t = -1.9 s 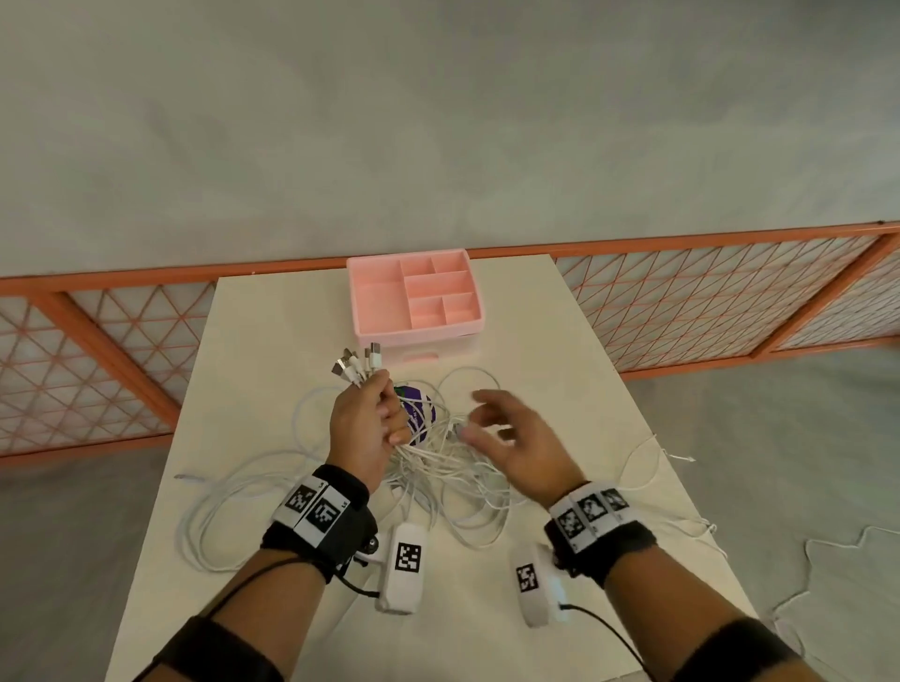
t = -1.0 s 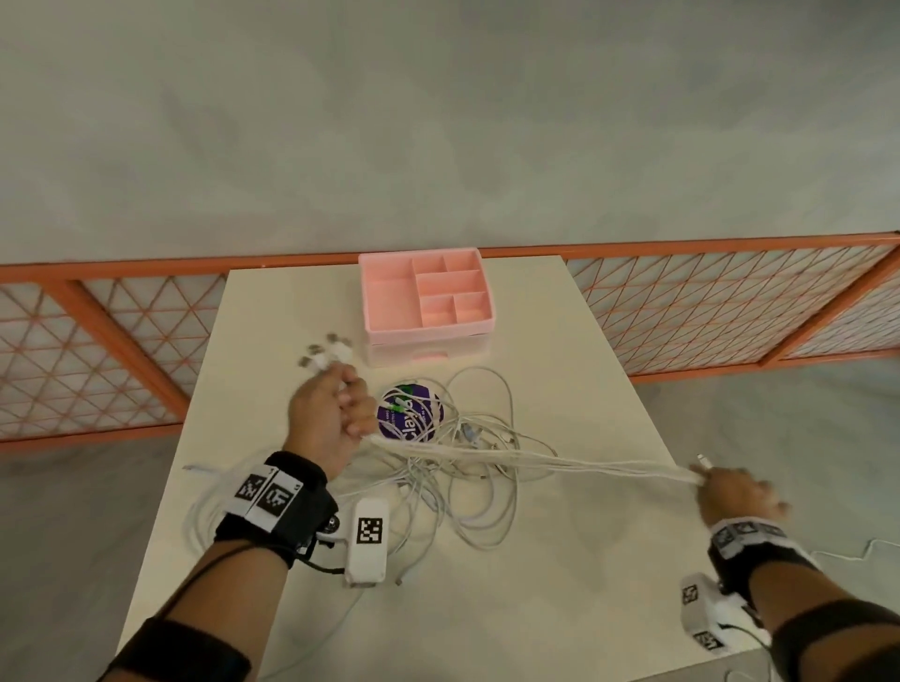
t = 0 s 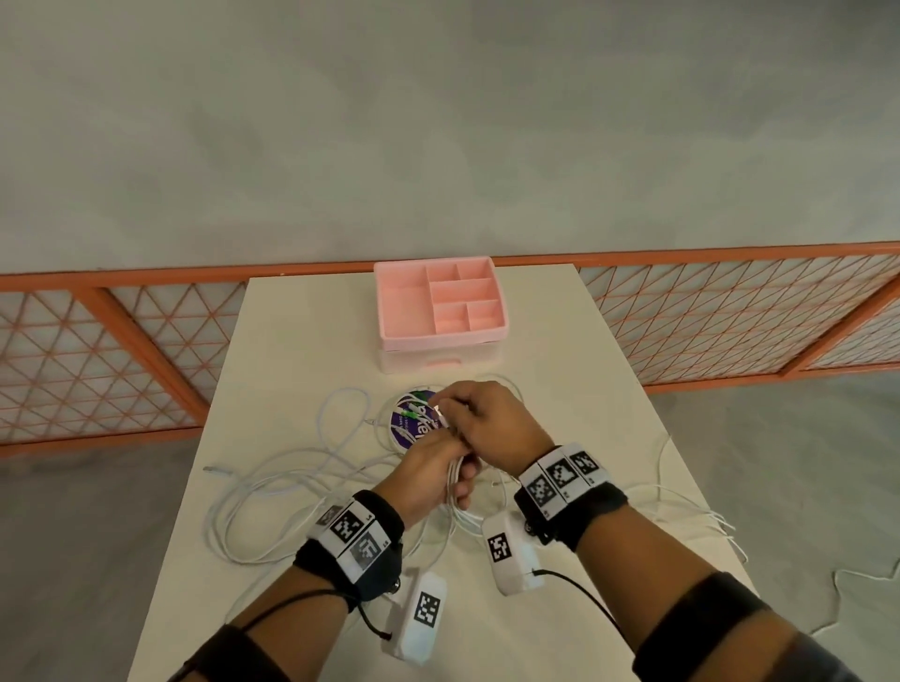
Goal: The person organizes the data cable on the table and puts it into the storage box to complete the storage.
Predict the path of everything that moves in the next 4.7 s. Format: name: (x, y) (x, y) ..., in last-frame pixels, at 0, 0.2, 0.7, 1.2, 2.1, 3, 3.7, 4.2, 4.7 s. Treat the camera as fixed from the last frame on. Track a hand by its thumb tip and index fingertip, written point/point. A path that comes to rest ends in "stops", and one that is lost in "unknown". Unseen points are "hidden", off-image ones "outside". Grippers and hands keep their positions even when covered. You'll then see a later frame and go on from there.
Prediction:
bundle of white data cables: (457, 492) (451, 508) (461, 506) (453, 468) (445, 486) (446, 475) (447, 459) (447, 463) (450, 474)
left hand: (468, 448)/(470, 460) (461, 455)/(456, 465) (457, 419)/(478, 434) (438, 421)/(456, 430) (409, 413)/(410, 427) (407, 400)/(419, 418) (391, 390)/(412, 390) (394, 388)/(415, 393) (391, 384)/(410, 397)
right hand: (444, 401)/(429, 401) (440, 410)/(423, 405) (437, 404)/(448, 371) (446, 475)/(470, 511) (495, 445)/(489, 454) (503, 309)/(493, 318) (494, 491)/(495, 495) (506, 500)/(512, 505) (565, 437)/(571, 456)

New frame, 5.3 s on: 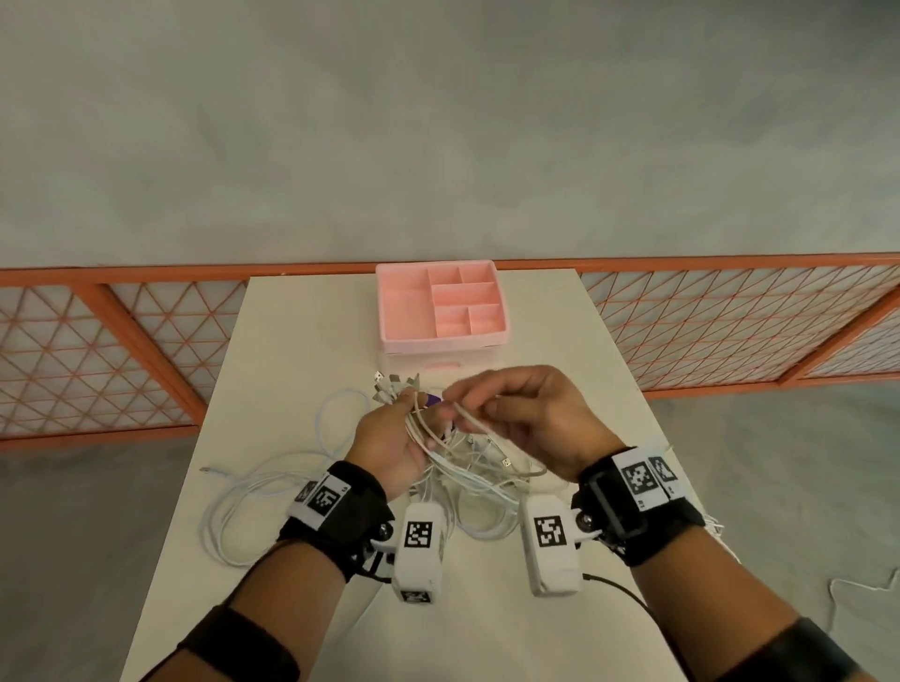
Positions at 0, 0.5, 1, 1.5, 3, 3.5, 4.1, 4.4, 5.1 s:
bundle of white data cables: (453, 467) (469, 481) (459, 495) (471, 484) (447, 481) (458, 478) (440, 456) (442, 471) (450, 479)
left hand: (413, 391)/(429, 401) (458, 399)/(475, 419) (433, 405)/(442, 428) (458, 394)/(469, 415) (414, 398)/(431, 406) (431, 391)/(458, 407) (372, 370)/(392, 383) (363, 371)/(384, 381) (383, 369)/(404, 379)
right hand: (481, 415)/(464, 407) (462, 412)/(468, 406) (606, 326)/(611, 297) (475, 410)/(475, 428) (491, 396)/(495, 420) (459, 411)/(455, 416) (502, 446)/(508, 459) (655, 406)/(651, 416) (604, 416)/(602, 401)

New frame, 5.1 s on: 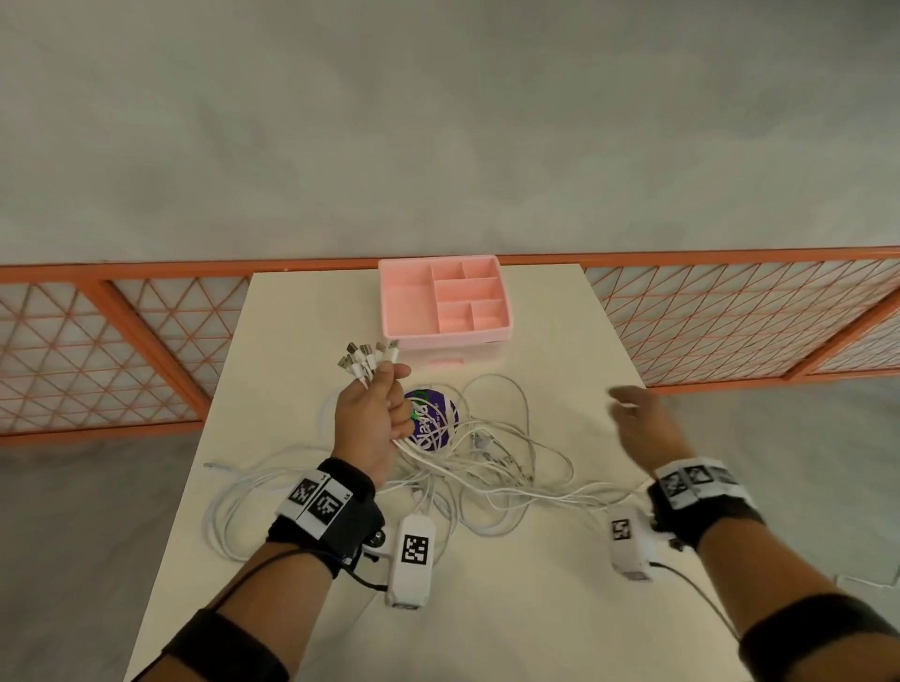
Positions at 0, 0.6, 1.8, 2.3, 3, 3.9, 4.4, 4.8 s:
bundle of white data cables: (453, 475) (448, 435) (438, 531) (418, 522) (433, 467) (439, 469) (454, 487) (459, 463)
left hand: (385, 364)/(406, 374) (282, 324)/(294, 328) (404, 436)/(413, 450) (391, 428)/(400, 443) (389, 375)/(413, 391) (400, 389)/(409, 403) (428, 384)/(432, 402) (450, 365)/(457, 378)
right hand: (608, 412)/(606, 397) (612, 513)/(624, 527) (470, 405)/(462, 411) (459, 421)/(461, 428) (415, 410)/(409, 420) (470, 469)/(469, 474) (544, 401)/(523, 403) (479, 377)/(470, 371)

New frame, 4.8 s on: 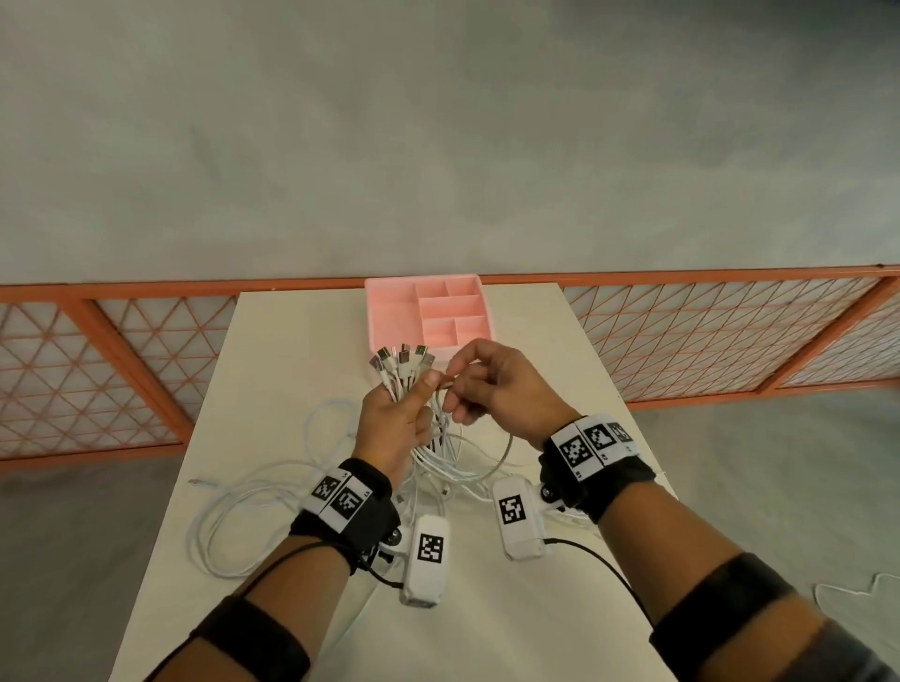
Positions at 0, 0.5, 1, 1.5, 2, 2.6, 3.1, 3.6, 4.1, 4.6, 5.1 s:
bundle of white data cables: (443, 467) (436, 489) (432, 480) (426, 485) (437, 497) (429, 487) (436, 504) (440, 488) (429, 499) (429, 484) (407, 475)
left hand: (434, 373)/(440, 387) (430, 401)/(431, 413) (430, 390)/(426, 405) (401, 396)/(400, 402) (437, 409)/(432, 401) (430, 408)/(427, 402) (430, 424)/(423, 420) (433, 388)/(428, 387) (415, 417)/(420, 430) (414, 400)/(415, 409) (384, 396)/(397, 399)
right hand: (462, 385)/(453, 379) (519, 382)/(492, 362) (454, 353)/(459, 379) (546, 295)/(530, 313) (452, 399)/(464, 410) (467, 315)/(461, 336) (557, 278)/(540, 293) (483, 373)/(474, 389) (548, 290)/(530, 295) (449, 395)/(448, 413) (410, 446)/(416, 467)

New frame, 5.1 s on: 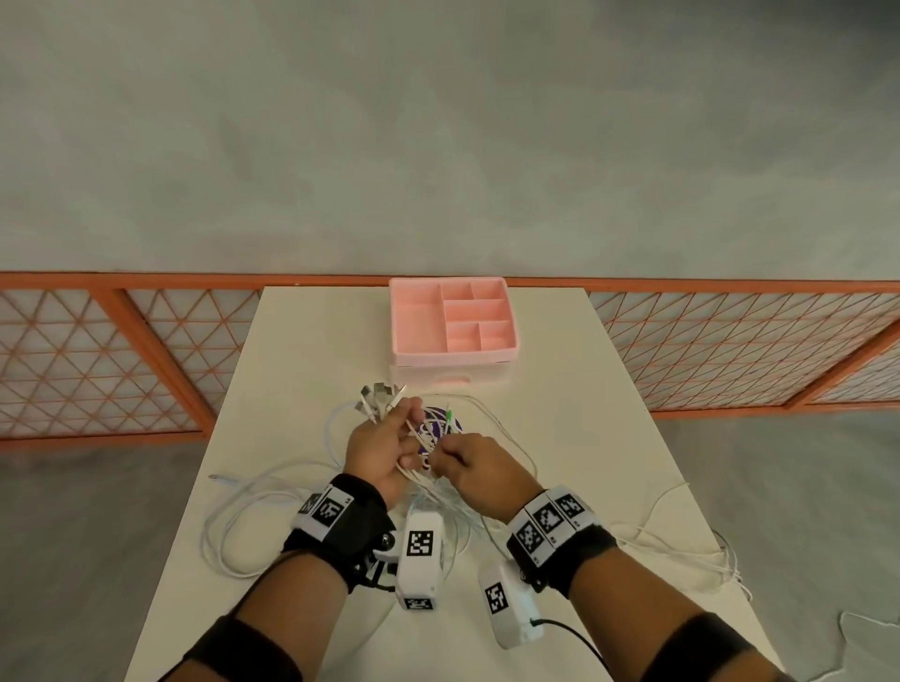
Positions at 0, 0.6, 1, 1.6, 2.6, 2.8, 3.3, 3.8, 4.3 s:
bundle of white data cables: (429, 485) (458, 496) (456, 497) (429, 466) (440, 566) (439, 562) (426, 554) stops
left hand: (408, 403)/(421, 406) (399, 391)/(415, 396) (377, 391)/(397, 396) (398, 371)/(415, 395) (394, 454)/(395, 480) (396, 452)/(397, 477) (395, 448)/(396, 473) (403, 445)/(404, 471) (403, 450)/(405, 476)
right hand: (433, 456)/(439, 478) (663, 418)/(648, 419) (819, 499)/(824, 503) (427, 486)/(445, 497) (611, 585)/(618, 548) (552, 491)/(540, 495) (470, 482)/(473, 492) (475, 485)/(475, 493) (459, 514)/(468, 488)

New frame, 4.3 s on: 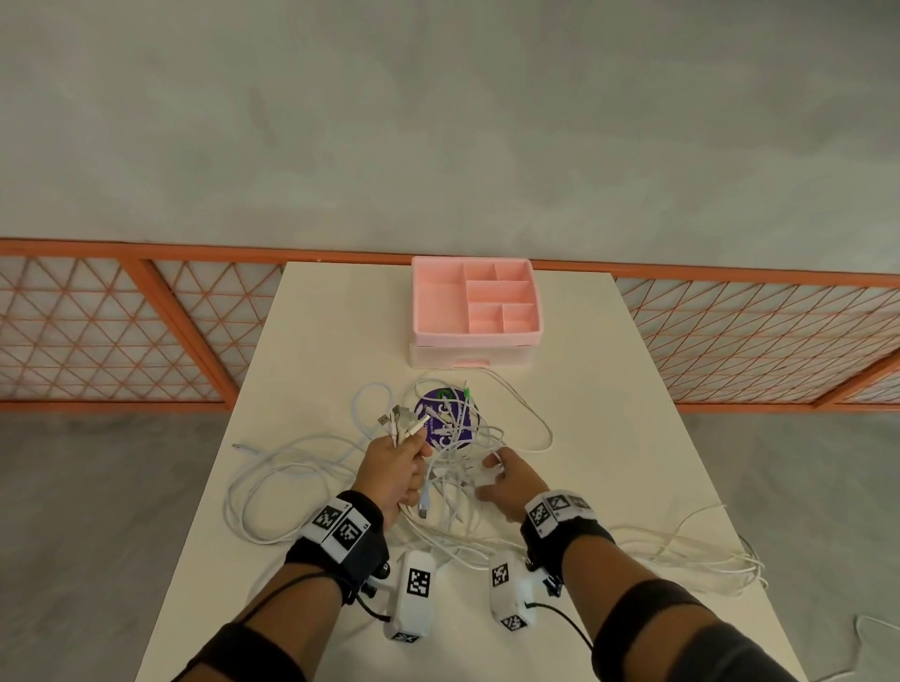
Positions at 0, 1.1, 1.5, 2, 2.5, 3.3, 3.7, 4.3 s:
bundle of white data cables: (443, 532) (444, 531) (442, 514) (450, 513) (445, 494) (447, 462) (454, 492) (456, 503)
left hand: (422, 429)/(424, 454) (420, 427)/(424, 452) (424, 413)/(428, 437) (423, 415)/(429, 438) (436, 400)/(440, 432) (369, 369)/(381, 388) (436, 387)/(427, 410) (447, 415)/(459, 431)
right hand: (476, 495)/(485, 470) (487, 482)/(481, 427) (493, 403)/(477, 397) (508, 461)/(512, 469) (441, 411)/(449, 424) (496, 473)/(505, 487) (493, 409)/(491, 417) (522, 340)/(526, 328)

